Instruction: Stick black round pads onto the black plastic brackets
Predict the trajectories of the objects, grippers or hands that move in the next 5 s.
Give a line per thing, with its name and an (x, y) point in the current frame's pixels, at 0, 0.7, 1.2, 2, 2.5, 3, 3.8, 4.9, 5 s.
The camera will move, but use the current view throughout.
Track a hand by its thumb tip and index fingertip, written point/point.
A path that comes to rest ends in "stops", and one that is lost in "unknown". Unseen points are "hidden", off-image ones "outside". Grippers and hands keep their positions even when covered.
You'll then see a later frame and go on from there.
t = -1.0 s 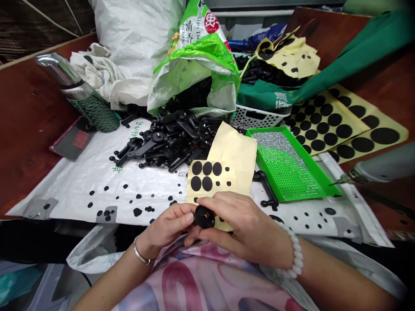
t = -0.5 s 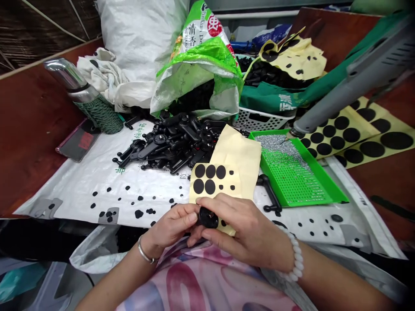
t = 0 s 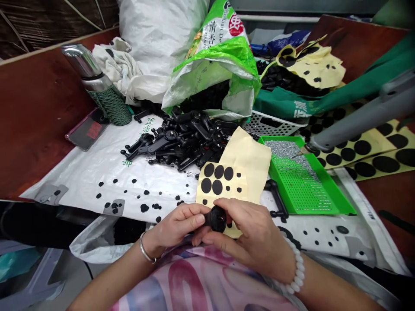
short black plastic stem with round base: (215, 219) (214, 224) (214, 227) (217, 230) (216, 227) (220, 240) (227, 225) (223, 216) (222, 218)
left hand: (205, 216)/(214, 223) (204, 220)/(216, 230) (205, 218)/(206, 238) (210, 232)/(214, 245) (211, 231)/(215, 242) (212, 238)/(217, 255) (218, 217)/(221, 231) (216, 215)/(217, 222) (216, 216)/(219, 219)
right hand: (207, 237)/(215, 212) (220, 242)/(212, 207) (225, 243)/(211, 212) (226, 228)/(223, 228) (228, 226)/(225, 226) (234, 240)/(229, 241) (240, 231)/(237, 227) (234, 218)/(231, 217) (233, 219)/(230, 217)

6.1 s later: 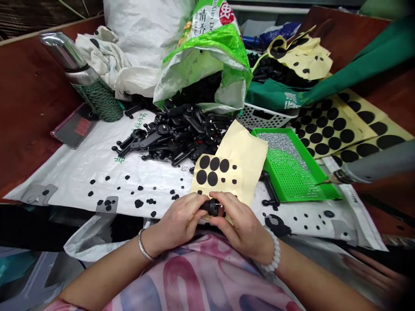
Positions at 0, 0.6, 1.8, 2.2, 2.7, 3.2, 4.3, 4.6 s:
short black plastic stem with round base: (212, 207) (220, 202) (223, 204) (233, 214) (298, 223) (303, 232) (277, 208) (285, 205)
black plastic bracket arm with round head: (270, 189) (270, 189) (270, 189) (270, 189) (270, 189) (271, 184) (254, 215) (248, 212)
left hand: (203, 211)/(213, 202) (210, 208)/(219, 197) (220, 210)/(225, 213) (229, 218)/(236, 215) (278, 197)/(278, 184) (284, 180)/(273, 166) (274, 219)/(264, 191) (268, 204)/(256, 187)
right hand: (213, 219)/(208, 196) (221, 213)/(219, 185) (233, 209)/(230, 195) (246, 216)/(246, 214) (308, 235)/(322, 233) (328, 240)/(326, 238) (287, 216)/(296, 212) (300, 208)/(304, 208)

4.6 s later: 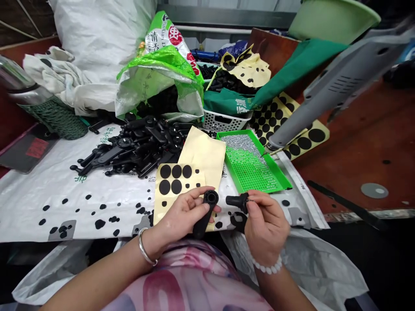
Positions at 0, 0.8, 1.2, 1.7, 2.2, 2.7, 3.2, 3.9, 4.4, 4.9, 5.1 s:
short black plastic stem with round base: (239, 202) hidden hidden (233, 198) (233, 198) (233, 198) (233, 198) (229, 200) (215, 208) (212, 207) (216, 201)
black plastic bracket arm with round head: (205, 214) (199, 207) (200, 209) (193, 212) (195, 202) (193, 203) (179, 198) (195, 198) (195, 203) (193, 204) (190, 203)
left hand: (216, 204)/(214, 189) (204, 190)/(211, 188) (208, 202)/(215, 191) (201, 208)/(208, 191) (206, 208)/(206, 189) (189, 210)/(197, 183) (187, 204)/(186, 182) (210, 201)/(206, 198) (212, 208)/(207, 204) (208, 210)/(202, 207) (205, 206)/(201, 199)
right hand: (248, 203)/(250, 203) (221, 202)/(218, 191) (215, 202)/(215, 199) (208, 210)/(209, 202) (209, 205)/(207, 194) (192, 211)/(192, 203) (231, 156)/(238, 134) (235, 205)/(235, 206) (222, 219)/(224, 194) (220, 207)/(219, 198) (226, 201)/(226, 199)

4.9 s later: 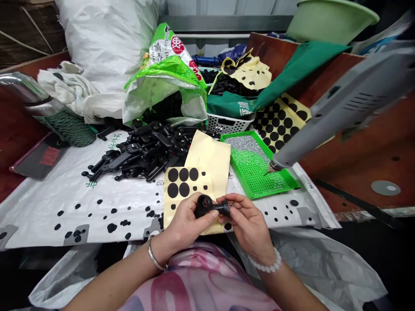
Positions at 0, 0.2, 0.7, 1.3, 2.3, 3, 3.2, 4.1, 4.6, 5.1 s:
short black plastic stem with round base: (222, 208) (225, 203) (215, 204) (216, 205) (212, 202) (212, 220) (211, 217) (217, 224) hidden hidden
black plastic bracket arm with round head: (202, 206) (199, 205) (204, 206) (207, 211) (204, 210) (210, 213) (210, 210) (216, 217) (198, 204) (197, 207)
grey electric screwdriver: (344, 104) (344, 104) (344, 104) (344, 104) (344, 104) (344, 104) (344, 104) (344, 104) (344, 104) (309, 68)
left hand: (218, 212)/(212, 209) (214, 208)/(209, 201) (208, 213)/(206, 186) (211, 222)/(214, 195) (210, 215)/(211, 193) (201, 223)/(214, 202) (202, 217)/(215, 198) (206, 224)/(222, 202) (198, 193)/(203, 184) (197, 189)/(202, 188)
right hand: (230, 208)/(228, 199) (234, 203)/(234, 201) (221, 209)/(221, 205) (222, 207)/(221, 203) (217, 209)/(216, 204) (220, 223)/(219, 207) (219, 220)/(220, 207) (224, 223)/(222, 208) (261, 146)/(386, 103) (275, 95)/(282, 87)

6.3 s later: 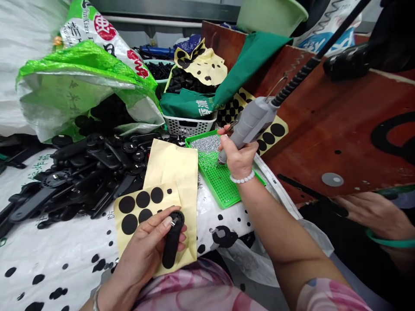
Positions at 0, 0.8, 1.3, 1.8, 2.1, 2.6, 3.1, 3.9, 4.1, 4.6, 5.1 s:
black plastic bracket arm with round head: (172, 239) (174, 232) (174, 232) (174, 232) (175, 232) (175, 232) (174, 233) (175, 227) (177, 228) (178, 228) (178, 235)
grey electric screwdriver: (250, 126) (275, 119) (235, 165) (227, 168) (223, 165) (221, 165) (237, 161) (254, 158) (241, 158) (275, 151) (242, 187)
left hand: (175, 220)/(180, 209) (176, 212)/(179, 204) (175, 209)/(181, 203) (176, 209)/(182, 202) (177, 208)/(182, 202) (176, 208)/(182, 202) (176, 208)/(184, 206) (177, 212)/(176, 203) (179, 214)/(176, 202) (180, 215)/(179, 203) (180, 222)/(184, 208)
right hand: (223, 136)/(224, 132) (233, 133)/(229, 125) (179, 184)/(176, 161) (176, 184)/(174, 165) (173, 184)/(173, 161) (171, 186)/(169, 162) unknown

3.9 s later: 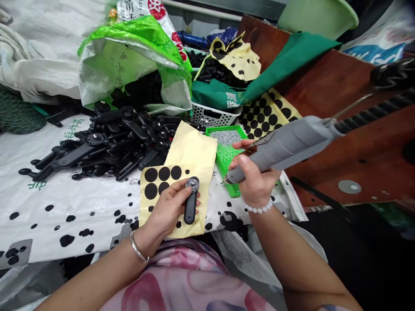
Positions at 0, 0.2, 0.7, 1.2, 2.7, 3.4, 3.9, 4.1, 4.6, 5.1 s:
black plastic bracket arm with round head: (191, 200) (192, 202) (194, 202) (194, 207) (197, 211) (197, 212) (197, 211) (195, 213) (194, 213) (201, 215)
grey electric screwdriver: (285, 147) (270, 147) (313, 138) (284, 157) (284, 175) (283, 176) (270, 181) (265, 183) (238, 159) (391, 170)
left hand: (196, 187)/(193, 181) (197, 189)/(192, 181) (199, 190)/(195, 182) (199, 195)/(200, 186) (205, 198)/(205, 192) (204, 197)/(209, 191) (206, 201)/(207, 192) (203, 203)/(205, 199) (204, 207)/(203, 196) (209, 211)/(203, 188)
right hand: (241, 156)/(243, 149) (230, 156)/(232, 155) (255, 148)/(256, 139) (243, 158)/(237, 142) (245, 182)/(237, 157) (228, 186)/(226, 159) unknown

